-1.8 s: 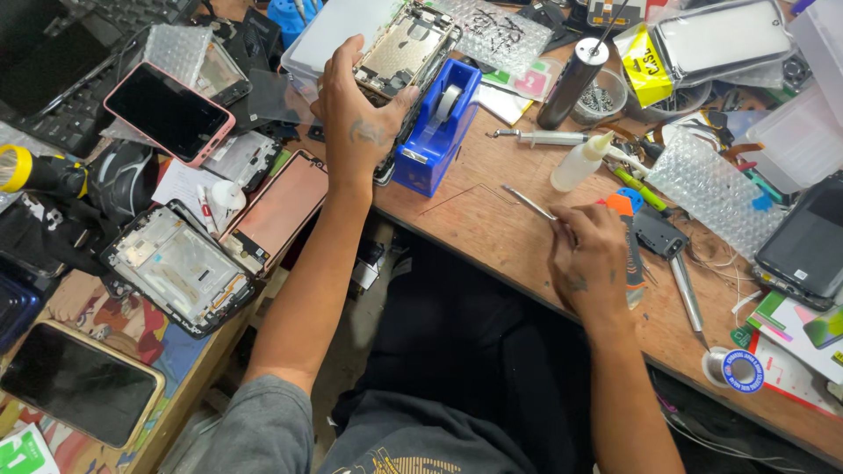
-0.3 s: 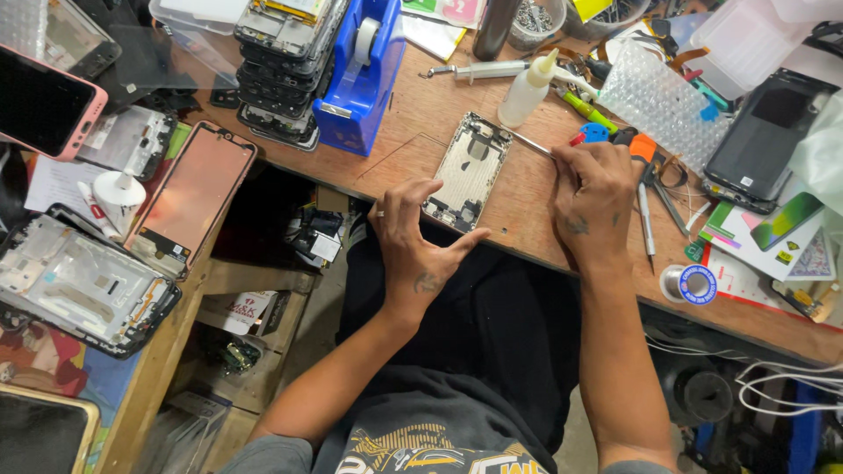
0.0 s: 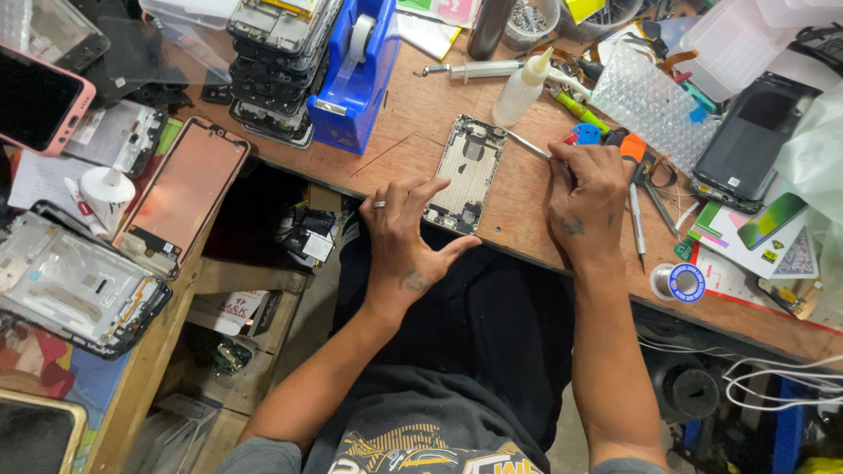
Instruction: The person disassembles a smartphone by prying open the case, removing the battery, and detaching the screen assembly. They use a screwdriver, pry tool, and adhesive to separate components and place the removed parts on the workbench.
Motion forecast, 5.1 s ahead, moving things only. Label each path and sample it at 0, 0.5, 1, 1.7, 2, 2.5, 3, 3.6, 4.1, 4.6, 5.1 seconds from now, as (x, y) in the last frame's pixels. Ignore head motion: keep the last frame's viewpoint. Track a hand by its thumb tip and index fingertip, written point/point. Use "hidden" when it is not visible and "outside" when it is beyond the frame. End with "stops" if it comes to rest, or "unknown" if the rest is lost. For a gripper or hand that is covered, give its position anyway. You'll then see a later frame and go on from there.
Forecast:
thin metal pry tool: (529, 145) (535, 147) (555, 152) (572, 159) (553, 141) stops
red-capped precision screwdriver: (572, 140) (572, 140) (572, 140) (580, 155) (588, 143) (556, 176) (543, 163) (541, 166) (525, 163) stops
left hand: (480, 245)/(443, 181) (483, 236)/(463, 204) (499, 222)/(480, 204) (495, 229)/(470, 183) (487, 226)/(474, 197) (488, 224)/(474, 190) (496, 224)/(478, 183) (494, 220)/(478, 181) (504, 210)/(487, 180) (490, 193)/(480, 185) (480, 179)/(472, 179)
right hand: (553, 160)/(551, 147) (548, 165)/(550, 159) (558, 173)/(558, 165) (588, 172)/(593, 158) (597, 158)/(600, 137) (537, 178)/(570, 167) (522, 172)/(572, 130) (519, 171)/(570, 136) (502, 174)/(544, 130) (521, 172)/(556, 133) (510, 175)/(551, 130)

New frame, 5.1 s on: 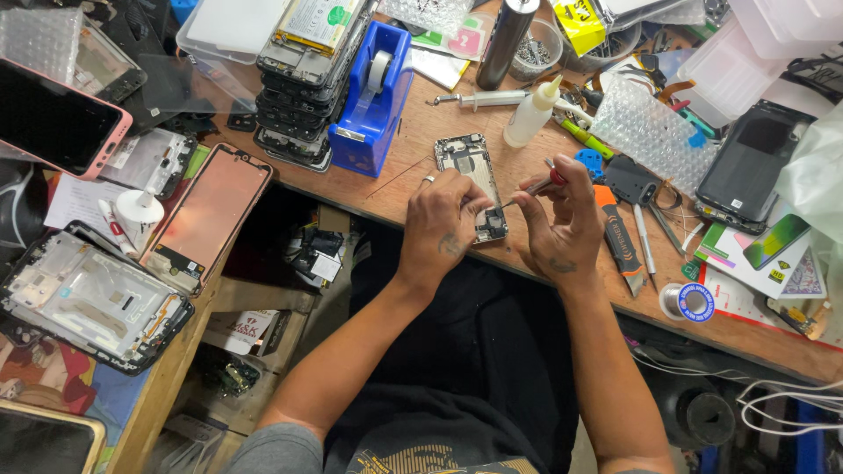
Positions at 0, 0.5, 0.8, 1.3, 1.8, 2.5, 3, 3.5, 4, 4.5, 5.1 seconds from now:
open silver phone housing: (470, 186) (471, 186) (479, 185) (478, 191) (481, 189) (482, 190) (491, 191) (493, 188) (485, 192) (494, 189) (517, 199)
red-capped precision screwdriver: (532, 191) (535, 191) (535, 192) (535, 191) (541, 188) (566, 183) (575, 185) (602, 145) (466, 78) (515, 94) (638, 214)
small squeeze bottle with yellow nozzle: (531, 115) (531, 115) (531, 115) (531, 115) (531, 115) (531, 115) (531, 115) (531, 115) (445, 95) (424, 101) (424, 101)
left hand: (487, 202)/(479, 203) (481, 200)/(481, 180) (479, 198)/(487, 187) (482, 200)/(487, 189) (474, 196)/(484, 184) (488, 196)/(490, 183) (519, 217)/(513, 209) (510, 200)/(504, 199) (507, 202)/(502, 197) (511, 197)/(505, 193) (558, 47)/(554, 66)
right hand: (515, 199)/(553, 157) (517, 197)/(560, 156) (515, 205)/(563, 164) (515, 206)/(566, 165) (517, 203)/(576, 156) (548, 191)/(623, 156) (559, 194)/(632, 163) (578, 142)/(599, 112) (430, 92)/(464, 83) (498, 100)/(531, 55) (613, 192)/(618, 181)

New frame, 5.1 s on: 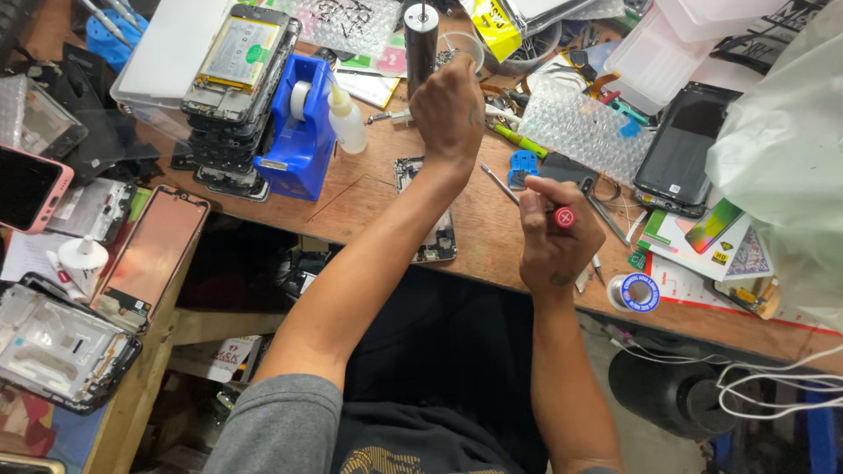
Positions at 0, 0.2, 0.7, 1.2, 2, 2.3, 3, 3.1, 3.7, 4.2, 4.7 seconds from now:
open silver phone housing: (427, 211) (427, 211) (427, 211) (413, 216) (407, 211) (406, 210) (424, 211) (425, 211) (430, 187) (431, 169) (431, 161)
red-capped precision screwdriver: (556, 213) (566, 218) (568, 206) (499, 208) (455, 221) (452, 214) (465, 223) (461, 223) (446, 222) (449, 202) (449, 196)
left hand: (470, 57)/(473, 75) (473, 58)/(467, 79) (464, 96)/(467, 78) (415, 220)/(414, 211) (411, 214)/(413, 207) (411, 213)/(412, 206) (421, 216)/(423, 207) (420, 217)/(422, 207) (426, 208)/(429, 194) (436, 220)/(440, 195) (448, 215)/(453, 195)
right hand: (530, 194)/(532, 184) (537, 194)/(540, 188) (557, 199)/(551, 183) (499, 193)/(494, 205) (446, 223)/(466, 183) (438, 217)/(454, 182) (448, 214)/(470, 174) (444, 218)/(461, 178) (457, 236)/(434, 199) (451, 208)/(445, 176) (455, 206)/(457, 169)

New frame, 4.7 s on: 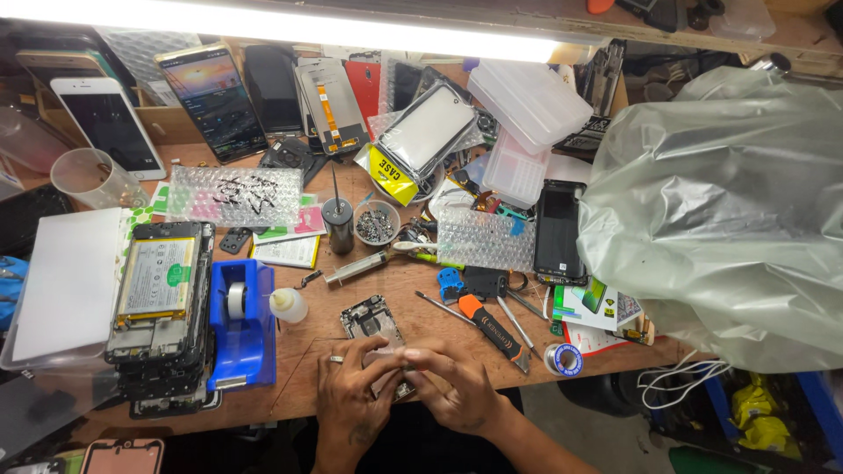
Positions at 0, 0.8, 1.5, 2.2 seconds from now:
open silver phone housing: (377, 340) (375, 350) (375, 356) (382, 360)
red-capped precision screwdriver: (406, 370) (409, 353) (437, 317) (425, 320)
left hand: (404, 374)/(402, 354) (399, 384)/(393, 364) (388, 381)/(392, 368) (402, 384)/(399, 378)
right hand: (413, 375)/(411, 356) (411, 357)/(418, 319) (431, 318)/(446, 275) unknown

